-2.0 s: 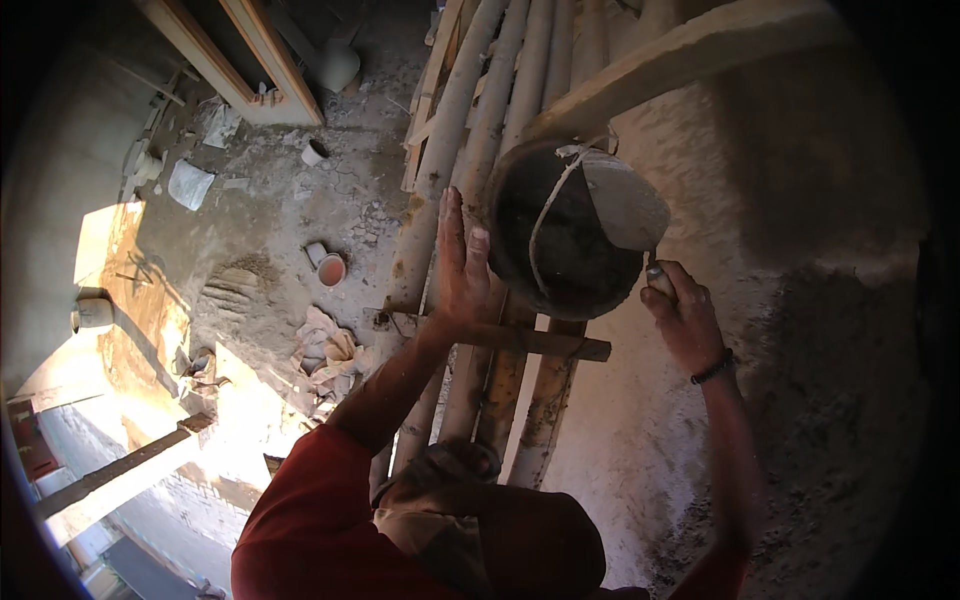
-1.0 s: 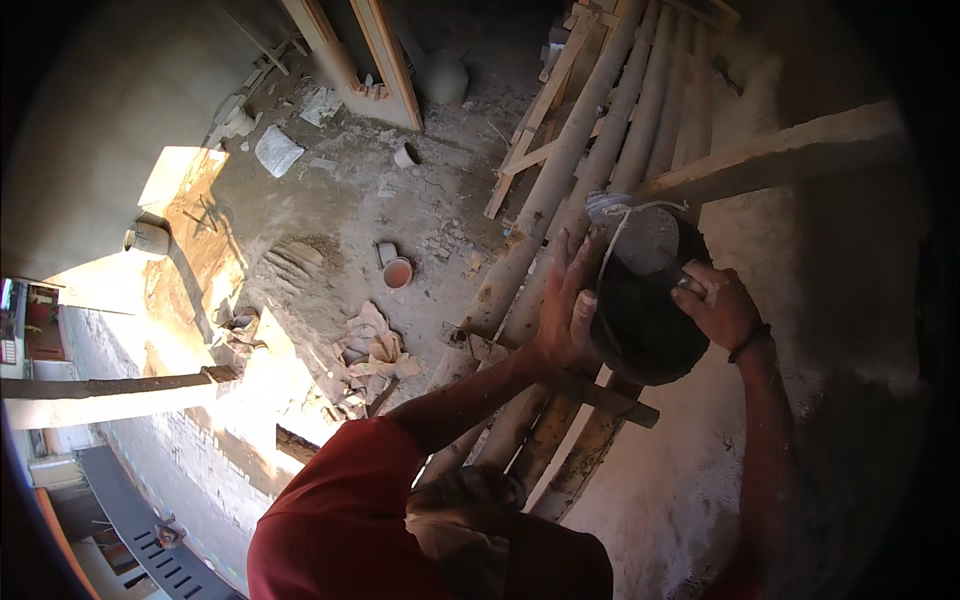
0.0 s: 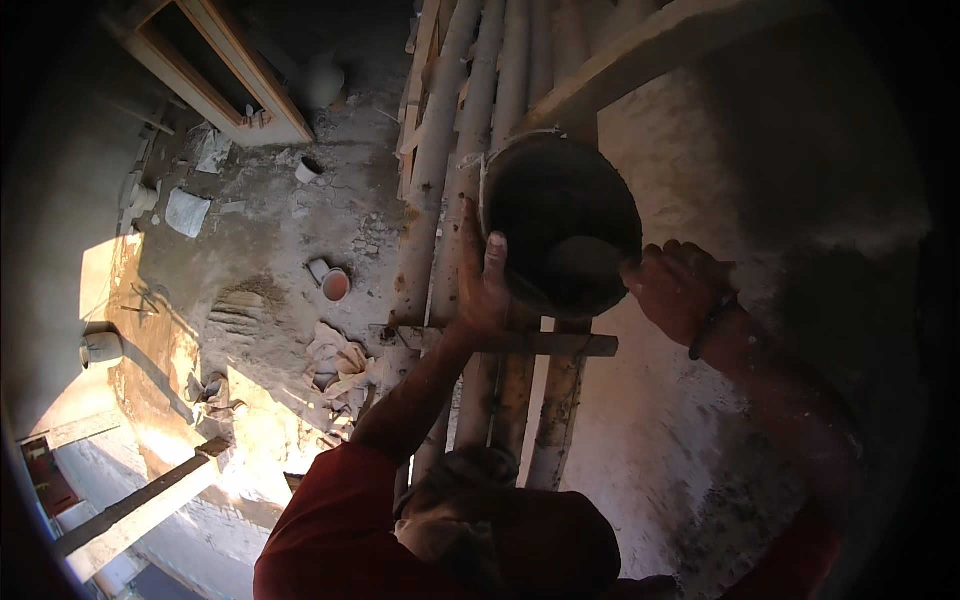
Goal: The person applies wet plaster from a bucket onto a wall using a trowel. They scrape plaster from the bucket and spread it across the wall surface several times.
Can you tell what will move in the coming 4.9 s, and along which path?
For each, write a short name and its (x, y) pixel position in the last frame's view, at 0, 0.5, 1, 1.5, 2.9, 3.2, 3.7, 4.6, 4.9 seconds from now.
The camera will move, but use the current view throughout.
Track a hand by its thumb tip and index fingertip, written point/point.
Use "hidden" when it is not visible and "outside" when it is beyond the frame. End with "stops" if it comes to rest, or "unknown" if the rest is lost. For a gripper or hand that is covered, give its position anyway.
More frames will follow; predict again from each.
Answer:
steel trowel with wooden handle: (597, 270) (551, 235) (756, 221) (695, 184) (717, 280) (700, 252) (623, 226) (591, 280) (586, 236)
right hand: (651, 282)/(650, 273) (590, 206)/(593, 204) (772, 282)/(776, 255) (698, 238)/(699, 236) (706, 321)/(707, 318) (701, 328)/(704, 320) (654, 236)/(655, 221) (601, 302)/(608, 309) (623, 282)/(623, 266)

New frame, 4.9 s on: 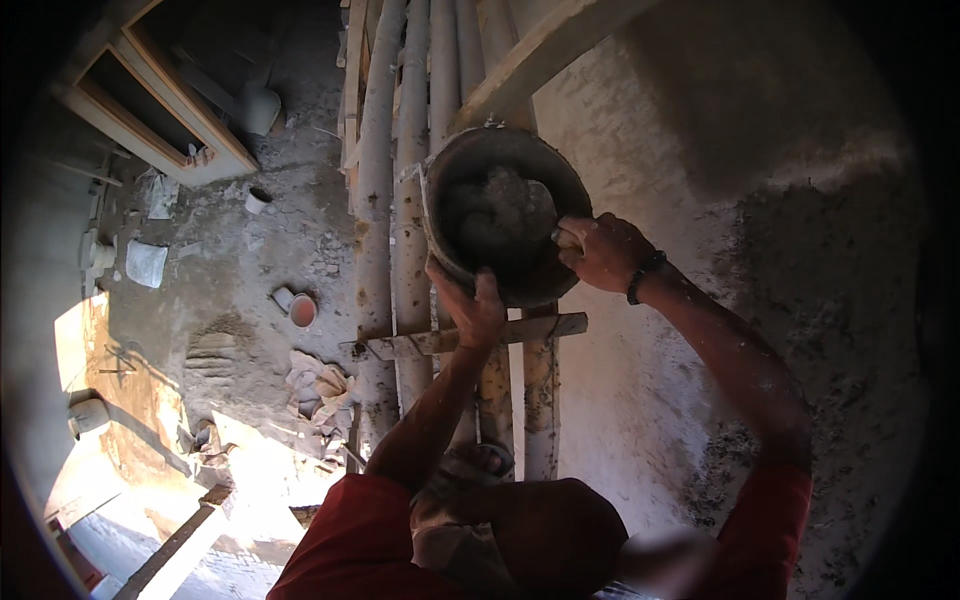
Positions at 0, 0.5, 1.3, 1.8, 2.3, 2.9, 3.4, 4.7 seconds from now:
steel trowel with wooden handle: (522, 219) (529, 206) (513, 244) (513, 196) (508, 225) (487, 209) (531, 183) (514, 174)
left hand: (484, 271)/(436, 249) (486, 269)/(433, 252) (466, 272)/(416, 261) (464, 264)/(415, 249) (468, 257)/(422, 251) (458, 266)/(409, 261) (478, 273)/(438, 250) (475, 263)/(417, 255)
right hand: (568, 255)/(565, 240) (568, 229)/(560, 220) (561, 271)/(559, 259) (555, 189)/(559, 192) (534, 262)/(537, 250) (524, 246)/(533, 238) (571, 195)/(571, 194) (546, 203)/(546, 203)

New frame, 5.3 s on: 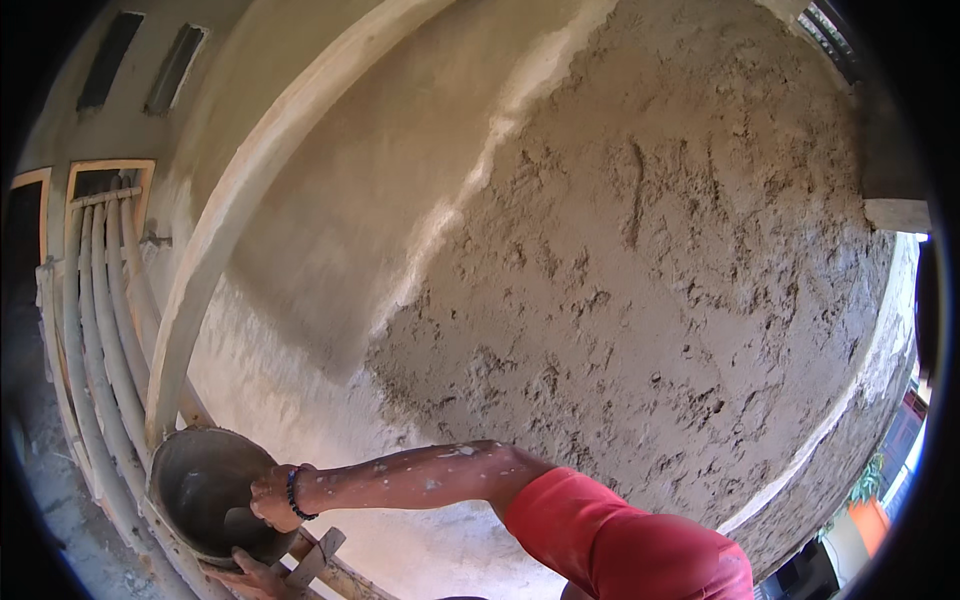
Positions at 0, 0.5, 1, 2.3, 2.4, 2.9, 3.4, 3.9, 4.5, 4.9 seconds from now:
steel trowel with wooden handle: (245, 523) (227, 486) (205, 490) (239, 501) (245, 509) (264, 435) (202, 479) (304, 458) (248, 488) (232, 438)
left hand: (226, 550)/(197, 561) (232, 553)/(197, 562) (232, 553)/(198, 568) (242, 547)/(202, 557) (242, 550)/(205, 564) (243, 548)/(203, 557) (237, 549)/(201, 561) (239, 548)/(201, 557) (232, 550)/(205, 552) (256, 553)/(218, 556)
right hand: (277, 518)/(272, 511) (255, 497)/(259, 497) (234, 495)/(236, 483) (255, 490)/(255, 479) (261, 507)/(266, 493) (289, 428)/(280, 412) (238, 474)/(228, 453) (347, 470)/(351, 470) (295, 511)/(298, 509) (284, 461)/(271, 442)

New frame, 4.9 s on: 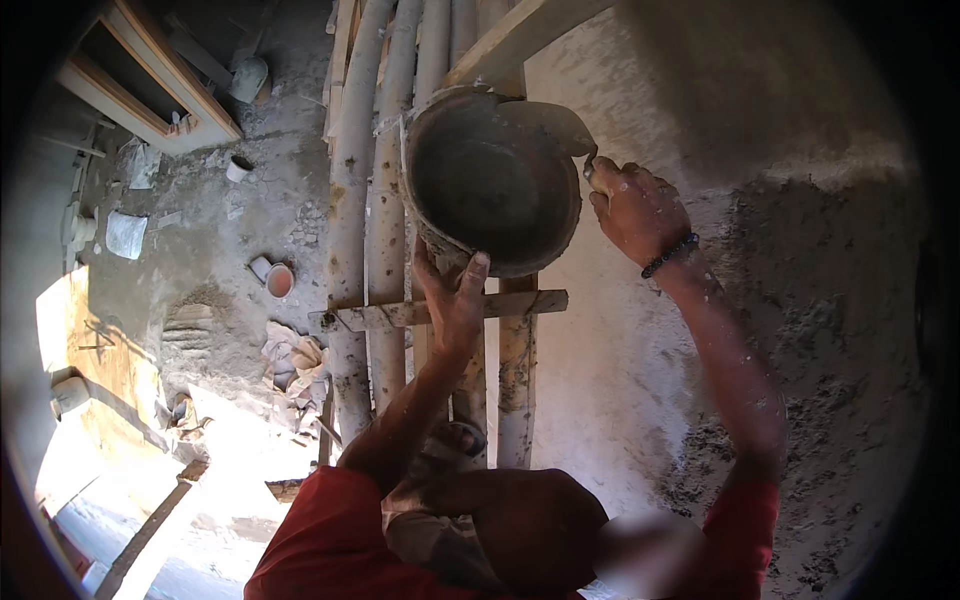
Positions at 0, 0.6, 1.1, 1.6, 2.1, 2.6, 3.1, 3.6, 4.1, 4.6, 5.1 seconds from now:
dark plaster bucket with rope handle: (490, 181) (488, 180) (489, 181) (484, 182) (522, 235) (565, 354) (574, 379) (536, 355) (529, 339) (547, 371) (569, 373)
steel trowel with wooden handle: (558, 133) (501, 206) (506, 184) (489, 198) (572, 202) (538, 357) (622, 348) (565, 384) (579, 361) (580, 368) (544, 406)
left hand: (477, 255)/(427, 229) (484, 237)/(460, 224) (471, 237)/(459, 222) (471, 237)/(465, 227) (453, 266)/(460, 272) (501, 373)/(507, 363) (514, 397)/(517, 399) (483, 368)/(490, 344) (468, 347)/(476, 319) (495, 380)/(484, 332) (514, 384)/(505, 323)
right hand: (598, 197)/(599, 169) (540, 227)/(539, 219) (535, 211)/(537, 205) (523, 215)/(522, 203) (602, 238)/(597, 234) (574, 387)/(575, 380) (646, 390)/(644, 376) (571, 435)/(570, 419) (585, 399)/(588, 387) (600, 410)/(594, 395) (564, 431)/(568, 423)

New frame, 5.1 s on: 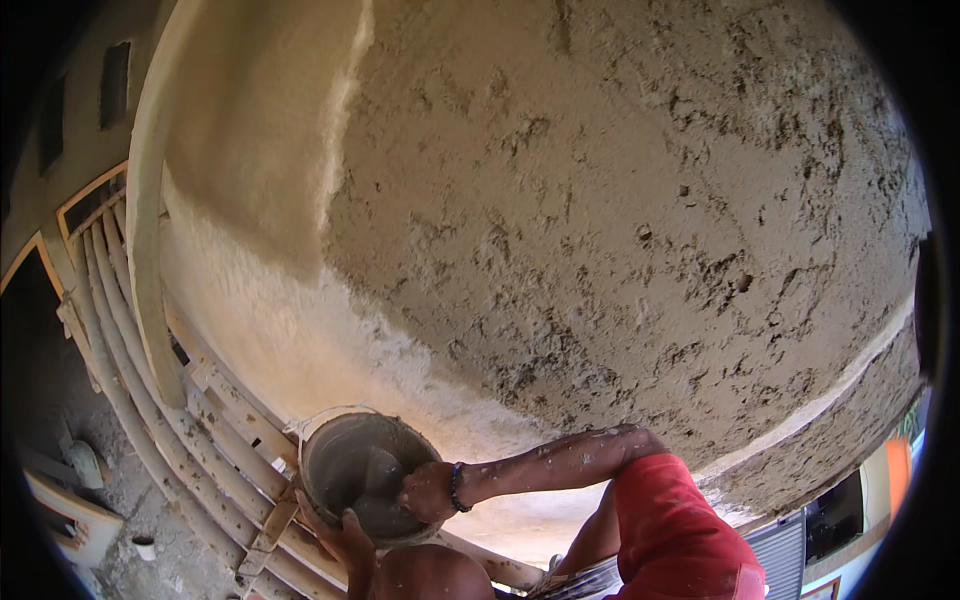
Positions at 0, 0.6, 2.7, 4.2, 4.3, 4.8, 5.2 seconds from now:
dark plaster bucket with rope handle: (370, 477) (372, 475) (448, 431) hidden hidden hidden hidden
steel trowel with wooden handle: (382, 510) (388, 503) (461, 452) (756, 46) (757, 53) (848, 69) hidden
left hand: (348, 518)/(301, 493) (348, 511)/(300, 499) (407, 527)/(344, 462) unknown
right hand: (414, 508)/(416, 500) (424, 511)/(424, 503) (535, 505)/(527, 498) (829, 105)/(801, 90) (833, 114)/(803, 102) unknown

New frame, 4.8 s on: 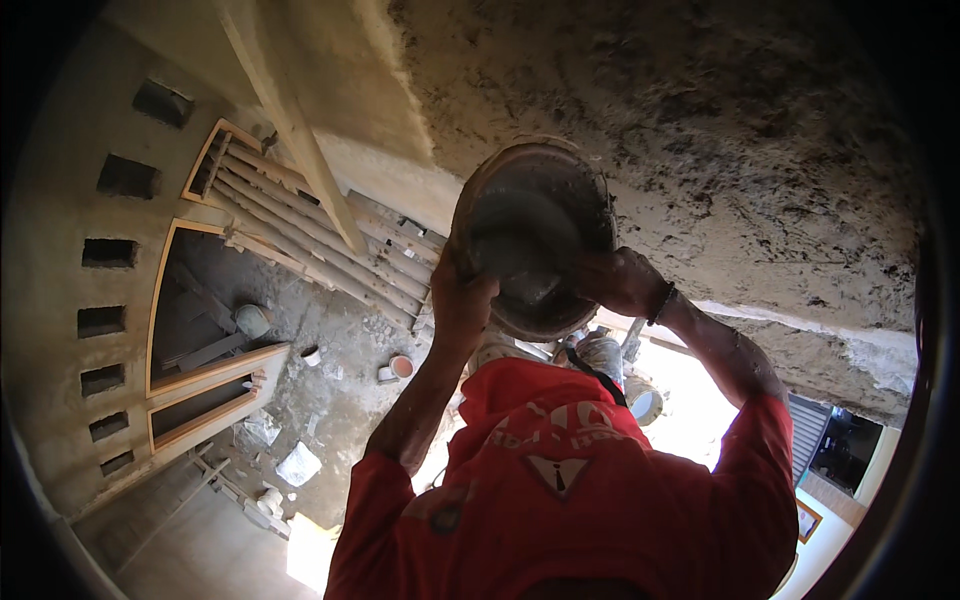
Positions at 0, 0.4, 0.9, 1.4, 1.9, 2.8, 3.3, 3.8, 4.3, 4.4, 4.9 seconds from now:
dark plaster bucket with rope handle: (533, 238) (523, 220) (494, 231) (535, 222) (541, 207) (499, 214) (579, 231) (584, 223) (547, 234) (549, 237) (588, 250)
steel trowel with wooden handle: (537, 270) (567, 229) (742, 44) (586, 200) (555, 243) (663, 76) (598, 247) (595, 255) (735, 94) (769, 65) (630, 235)
left hand: (490, 282)/(481, 235) (474, 272)/(461, 220) (442, 287)/(432, 232) (489, 268)/(477, 198) (486, 254)/(477, 201) (451, 268)/(437, 201) (528, 272)/(524, 204) (522, 267)/(514, 204) (500, 276)/(487, 216) (504, 278)/(494, 216) (553, 286)/(536, 217)
right hand: (581, 292)/(572, 274) (646, 260)/(645, 230) (787, 90)/(779, 82) (638, 237)/(633, 219) (625, 274)/(611, 253) (770, 149)/(765, 115) (640, 273)/(638, 255) (666, 296)/(657, 269) (813, 164)/(801, 152) (852, 175)/(843, 152) (672, 269)/(668, 252)

